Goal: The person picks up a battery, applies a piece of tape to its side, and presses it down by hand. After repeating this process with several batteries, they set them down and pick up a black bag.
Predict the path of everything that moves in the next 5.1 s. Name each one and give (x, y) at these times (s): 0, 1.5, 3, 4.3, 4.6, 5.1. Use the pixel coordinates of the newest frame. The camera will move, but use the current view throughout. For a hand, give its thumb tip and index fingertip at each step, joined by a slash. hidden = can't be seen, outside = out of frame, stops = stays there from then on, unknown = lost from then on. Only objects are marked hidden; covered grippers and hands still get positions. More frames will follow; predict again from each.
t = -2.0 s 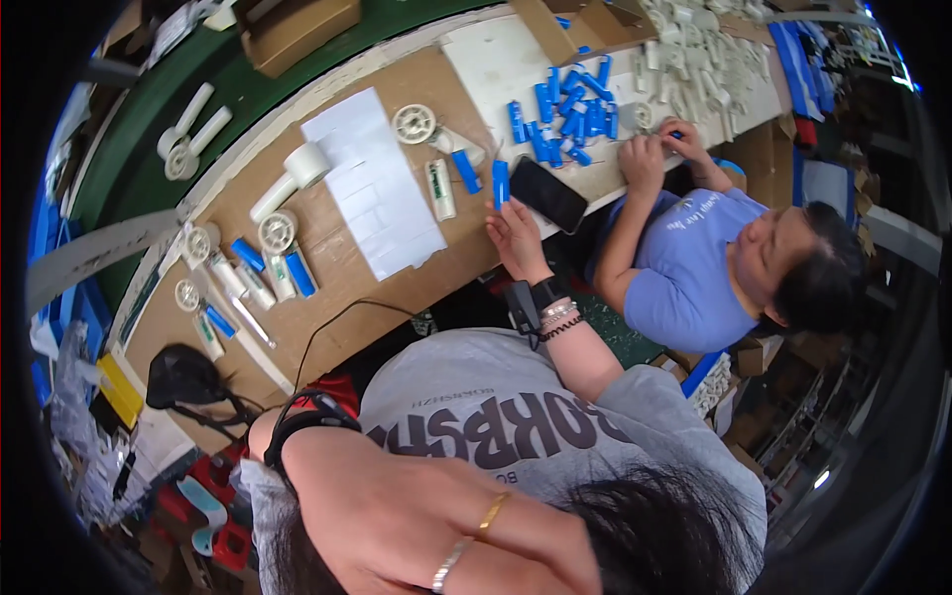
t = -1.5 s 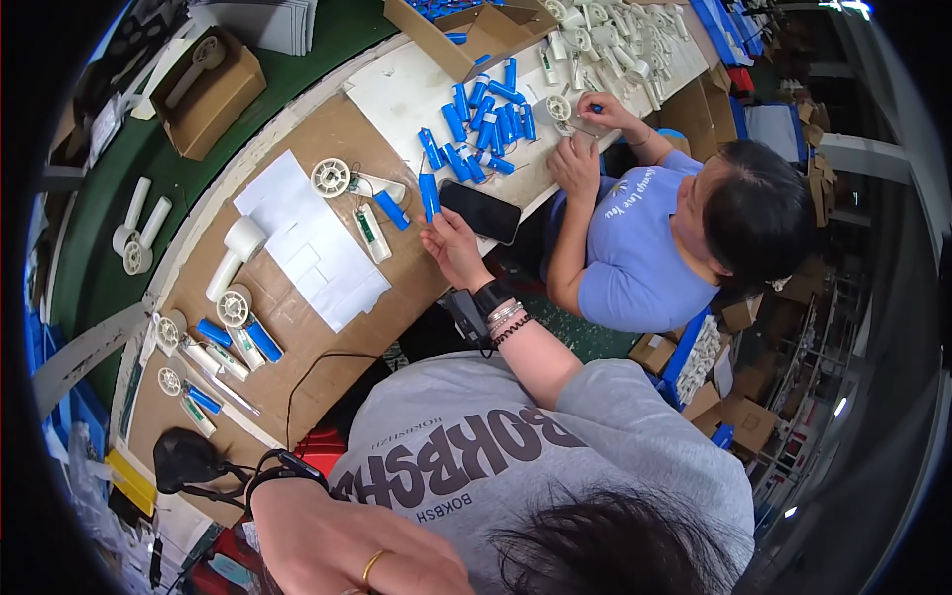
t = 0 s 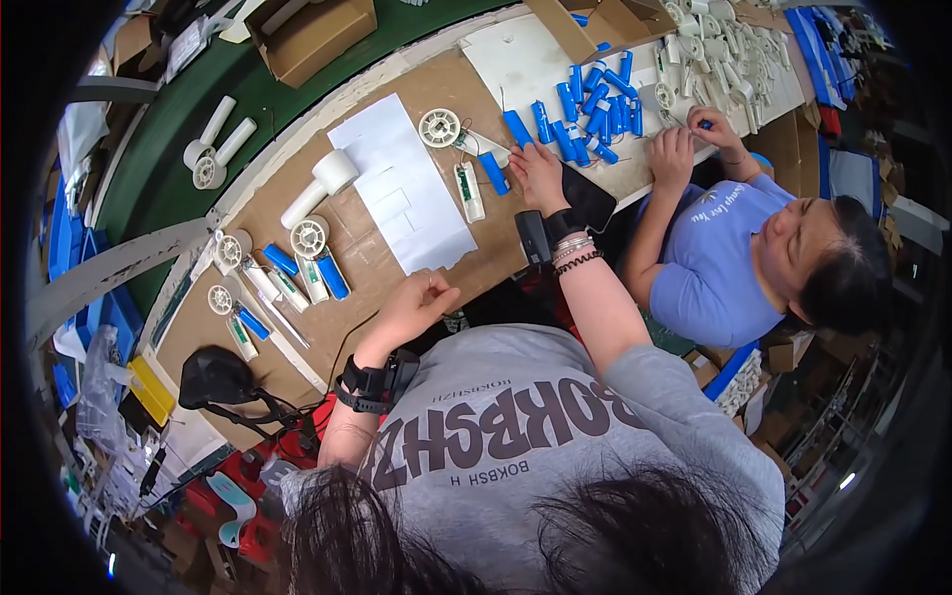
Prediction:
blue battery with wire lead: (580, 19) (581, 14) (320, 283) (396, 317) (370, 287) (383, 260)
left hand: (456, 295)/(445, 301) (425, 294)/(420, 287) (404, 265)/(408, 229) (417, 291)/(421, 277) (388, 259)/(394, 256) (399, 228)/(401, 228)
right hand: (528, 142)/(524, 139) (582, 23)/(583, 14) (421, 204)/(423, 188) (433, 275)/(433, 264) (451, 246)/(450, 232) (417, 233)/(419, 213)

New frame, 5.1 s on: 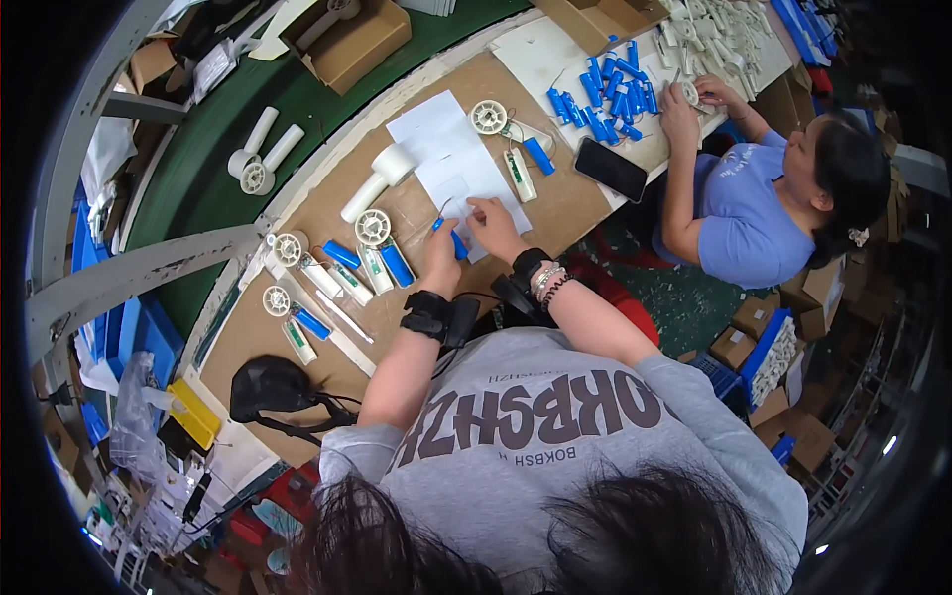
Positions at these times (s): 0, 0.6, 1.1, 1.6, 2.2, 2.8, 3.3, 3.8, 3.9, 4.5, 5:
blue battery with wire lead: (449, 238) (436, 220) (433, 219) (436, 216) (426, 236) (432, 201) (430, 203) (428, 204) (427, 204) (422, 208) (404, 219)
strip of white tape: hidden hidden hidden (463, 204) (497, 212) (475, 233) (468, 228) (462, 222) (461, 223) (460, 226) (457, 215)
white tape backing sheet: (457, 170) (458, 168) (454, 169) (451, 168) (434, 175) stops
left hand: (453, 218)/(453, 218) (456, 207)/(449, 213) (453, 202)/(448, 215) (455, 196)/(448, 210) (413, 210)/(426, 216) (369, 185)/(423, 174) (365, 191)/(425, 173) (365, 192)/(422, 175) (365, 193)/(423, 175) (357, 202)/(417, 179) (321, 241)/(386, 193)
right hand: (469, 222)/(468, 204) (462, 208)/(468, 203) (459, 210)/(465, 203) (463, 208)/(468, 202) (502, 213)/(504, 210) (498, 227)/(495, 218) (491, 214)/(488, 211) (482, 210)/(480, 206) (480, 215)/(480, 206) (470, 234)/(484, 209) (461, 238)/(464, 214)

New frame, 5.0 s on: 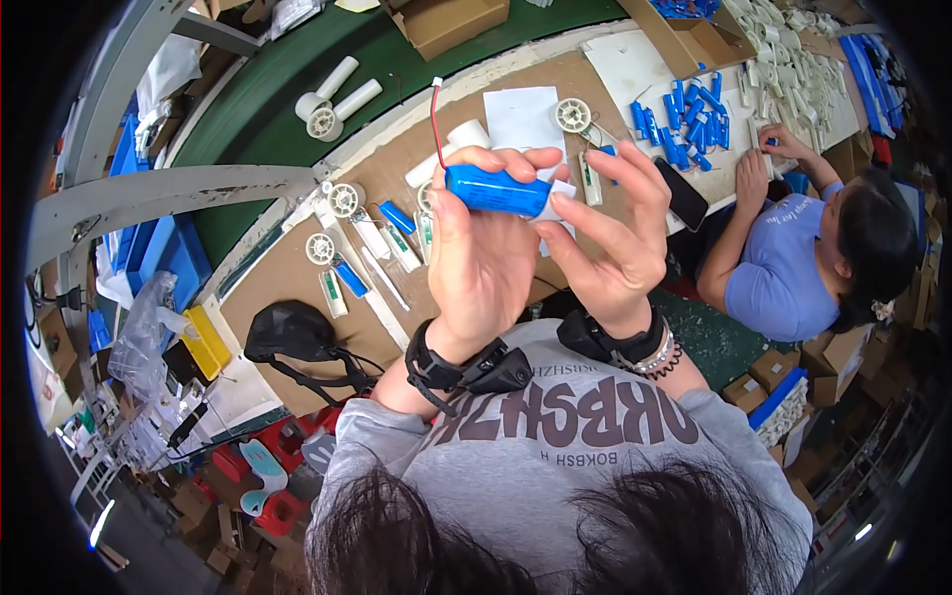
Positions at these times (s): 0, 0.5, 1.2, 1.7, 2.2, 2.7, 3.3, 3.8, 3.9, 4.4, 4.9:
blue battery with wire lead: (501, 192) (501, 209) (488, 227) (506, 232) (517, 230) (515, 224) (506, 216) (507, 211) (509, 211) (511, 208) (529, 187)
strip of white tape: (553, 201) (558, 221) (550, 241) (563, 248) (572, 246) (571, 244) (560, 234) (562, 220) (564, 219) (564, 219) (569, 201)
left hand: (417, 192)/(494, 162) (392, 219)/(487, 171) (367, 243)/(464, 199) (376, 246)/(475, 203) (399, 242)/(493, 198) (404, 228)/(499, 184) (389, 221)/(478, 180) (401, 217)/(477, 176) (403, 217)/(478, 177) (408, 210)/(486, 177) (435, 183)/(503, 158)
right hand: (544, 224)/(557, 202) (535, 243)/(559, 205) (517, 268)/(548, 214) (525, 263)/(551, 217) (530, 267)/(567, 216) (532, 258)/(569, 216) (532, 254)/(553, 205) (549, 233)/(554, 181) (552, 231)/(556, 182) (553, 225)/(550, 187) (573, 185)/(557, 163)

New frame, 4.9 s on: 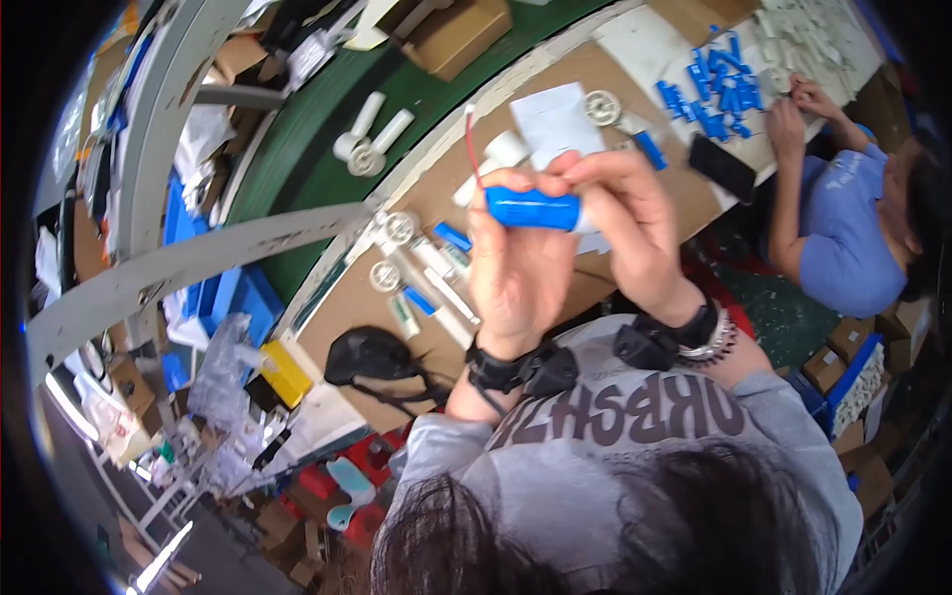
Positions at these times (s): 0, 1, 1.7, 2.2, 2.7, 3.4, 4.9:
blue battery with wire lead: (541, 210) (678, 107) stops
white tape backing sheet: (561, 152) (561, 152) (561, 152) (561, 173) (566, 162) (567, 169) (569, 169)
left hand: (454, 221)/(512, 186) (567, 222)/(564, 211) (552, 245)/(541, 237) (564, 253)/(560, 255) (565, 241)/(563, 248) (558, 244)/(559, 249) (553, 207)/(546, 201)
right hand: (588, 196)/(567, 179) (679, 116)/(680, 115) (614, 210)/(606, 194) (581, 258)/(569, 241) (583, 248)/(574, 234) (576, 256)/(576, 247) outside

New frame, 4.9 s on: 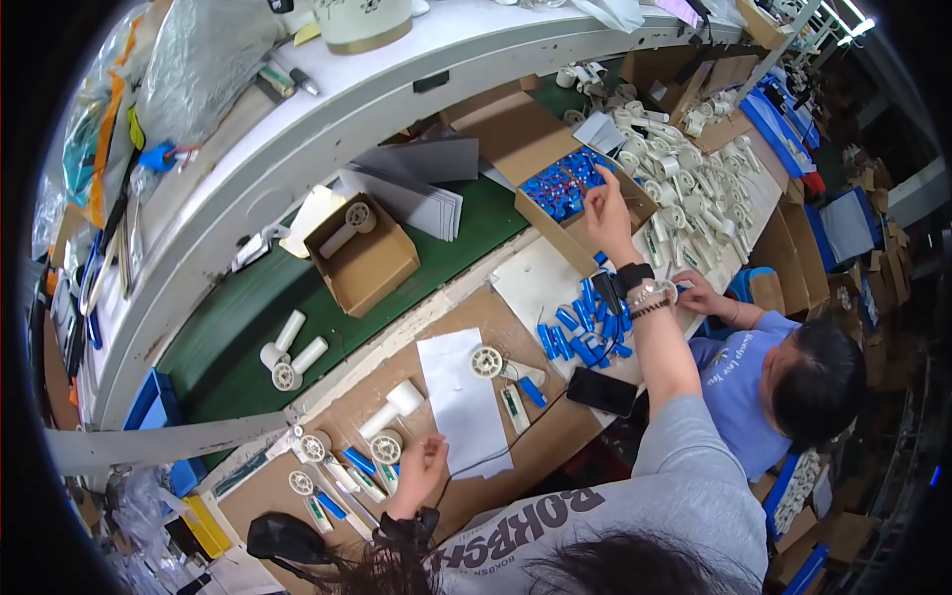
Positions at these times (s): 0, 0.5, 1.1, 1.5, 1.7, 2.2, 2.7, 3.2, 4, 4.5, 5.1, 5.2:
blue battery with wire lead: (592, 181) (467, 421) (449, 489) (424, 476) (427, 475) (431, 478) (431, 477) (419, 470) (411, 464) (423, 457) (485, 401) (500, 383)
strip of white tape: hidden (469, 325) (426, 363) (476, 481) (452, 503) (453, 491) (453, 488) (443, 484) (442, 466) (448, 462) hidden hidden
left hand: (446, 448)/(441, 441) (481, 435)/(475, 395) (431, 482)/(467, 462) (413, 472)/(435, 446) (416, 472)/(436, 444) (422, 476)/(441, 448) (423, 476)/(442, 445) (415, 471)/(424, 439) (417, 472)/(405, 447) (423, 461)/(410, 435) (468, 429)/(464, 414) (469, 430)/(462, 415)
right hand: (592, 205)/(600, 170) (488, 390)/(498, 326) (449, 437)/(450, 363) (500, 476)/(496, 461) (472, 496)/(470, 490) (467, 483)/(467, 480) (464, 480)/(467, 475) (458, 488)/(467, 472) (448, 475)/(442, 454) (447, 465)/(444, 443) (494, 417)/(497, 405) (507, 398)/(511, 388)

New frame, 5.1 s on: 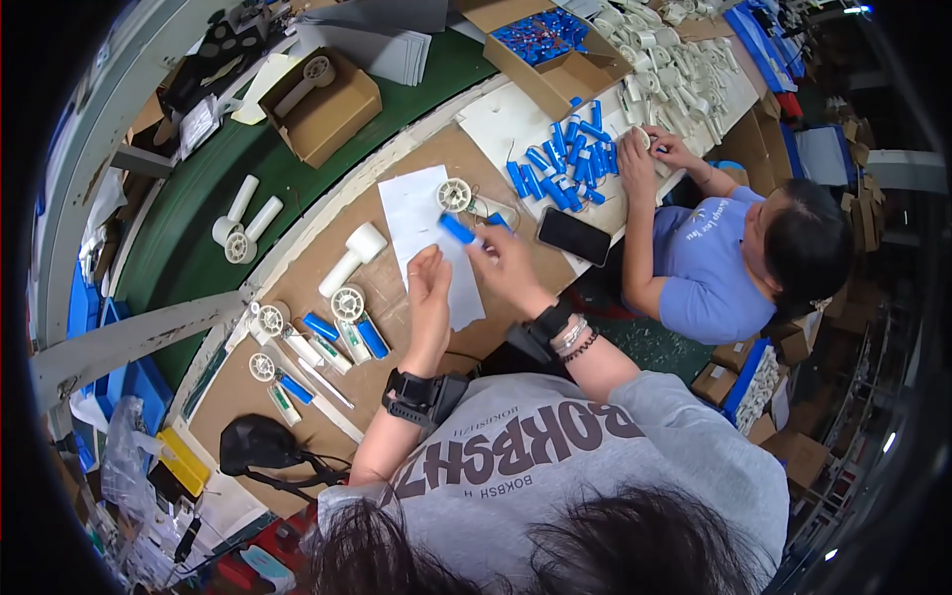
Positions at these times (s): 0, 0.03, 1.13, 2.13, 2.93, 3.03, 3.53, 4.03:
blue battery with wire lead: (460, 231) (476, 212) (527, 137) stops
blue battery with wire lead: hidden hidden hidden (457, 224) (414, 304) (416, 305) stops
left hand: (442, 261)/(436, 247) (442, 264)/(434, 249) (441, 287)/(434, 275) (445, 242)/(438, 213) (331, 296)/(389, 263) (335, 304)/(388, 264) (394, 299)/(400, 274) (402, 290)/(412, 283)
right hand: (469, 251)/(472, 238) (483, 231)/(486, 221) (568, 109)/(572, 104) (484, 225)/(478, 205) (456, 327)/(444, 287) (458, 327)/(449, 287) (462, 311)/(432, 296) (452, 328)/(419, 320)

